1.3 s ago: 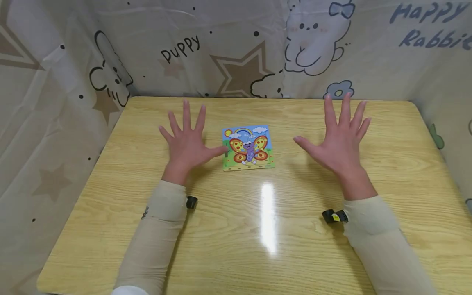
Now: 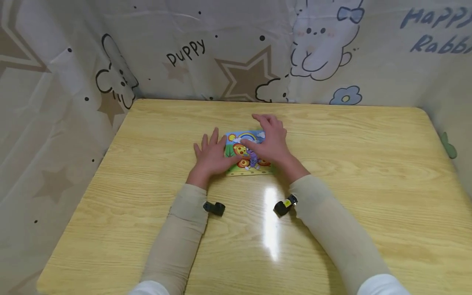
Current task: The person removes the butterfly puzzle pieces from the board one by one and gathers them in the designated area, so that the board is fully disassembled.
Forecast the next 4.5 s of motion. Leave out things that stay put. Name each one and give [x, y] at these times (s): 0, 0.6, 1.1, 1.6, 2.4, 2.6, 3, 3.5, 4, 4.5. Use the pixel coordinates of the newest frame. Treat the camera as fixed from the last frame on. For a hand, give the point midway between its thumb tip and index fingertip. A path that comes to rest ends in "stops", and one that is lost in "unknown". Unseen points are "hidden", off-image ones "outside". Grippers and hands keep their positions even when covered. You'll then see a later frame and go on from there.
right hand: [246, 128] [240, 134] [234, 139] [235, 143] [237, 144] [237, 144] stops

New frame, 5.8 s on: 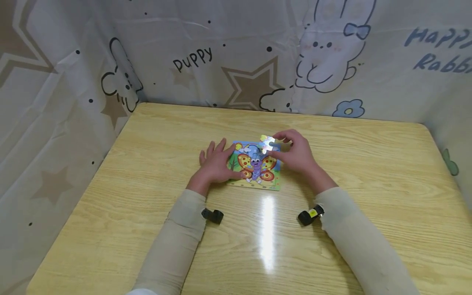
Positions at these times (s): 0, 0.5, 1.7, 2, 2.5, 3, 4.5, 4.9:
sun corner puzzle piece: [267, 143] [281, 144] [301, 148] stops
right hand: [270, 146] [283, 146] [304, 149] [304, 151] [304, 151] [304, 150] [256, 149] [257, 151]

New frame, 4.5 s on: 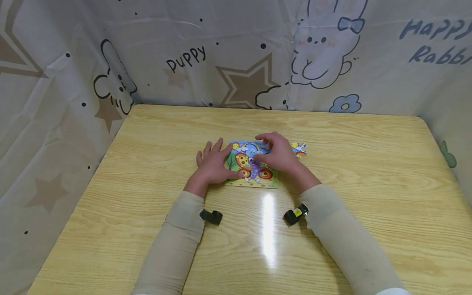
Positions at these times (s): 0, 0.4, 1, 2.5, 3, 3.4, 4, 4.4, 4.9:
rainbow puzzle piece: [253, 148] [253, 148] [252, 149] [253, 149] [253, 148] [260, 151] [277, 154] [290, 152] [304, 152]
right hand: [253, 147] [254, 150] [255, 151] [255, 152] [255, 152] [259, 154] [277, 157] [292, 155] [305, 156]

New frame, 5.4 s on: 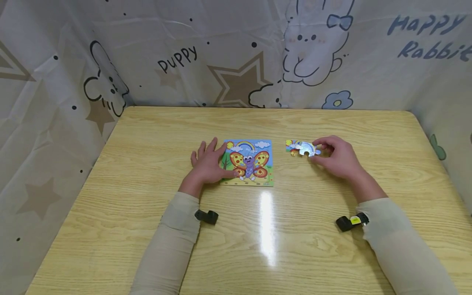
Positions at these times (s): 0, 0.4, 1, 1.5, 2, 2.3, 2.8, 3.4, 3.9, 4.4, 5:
right hand: [309, 151] [314, 149] [314, 149] [314, 147] [300, 148] [286, 150] [269, 150] [261, 150] stops

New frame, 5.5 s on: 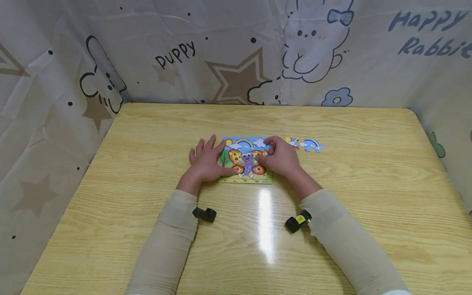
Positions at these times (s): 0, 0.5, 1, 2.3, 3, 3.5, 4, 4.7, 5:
cloud corner puzzle piece: [261, 145] [259, 147] [263, 157] [297, 163] [318, 160] [331, 152] [333, 147] stops
right hand: [259, 150] [258, 152] [264, 160] [297, 164] [319, 160] [330, 154] [333, 148] stops

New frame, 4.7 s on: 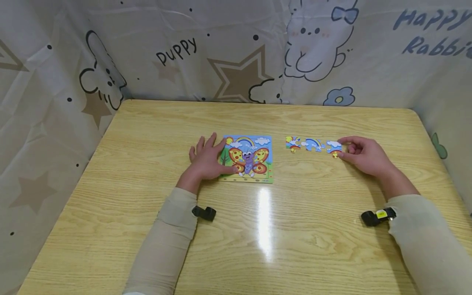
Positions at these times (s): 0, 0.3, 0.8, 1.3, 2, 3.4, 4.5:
right hand: [334, 147] [333, 145] [306, 149] [279, 151] [255, 156] [256, 148] [232, 158]

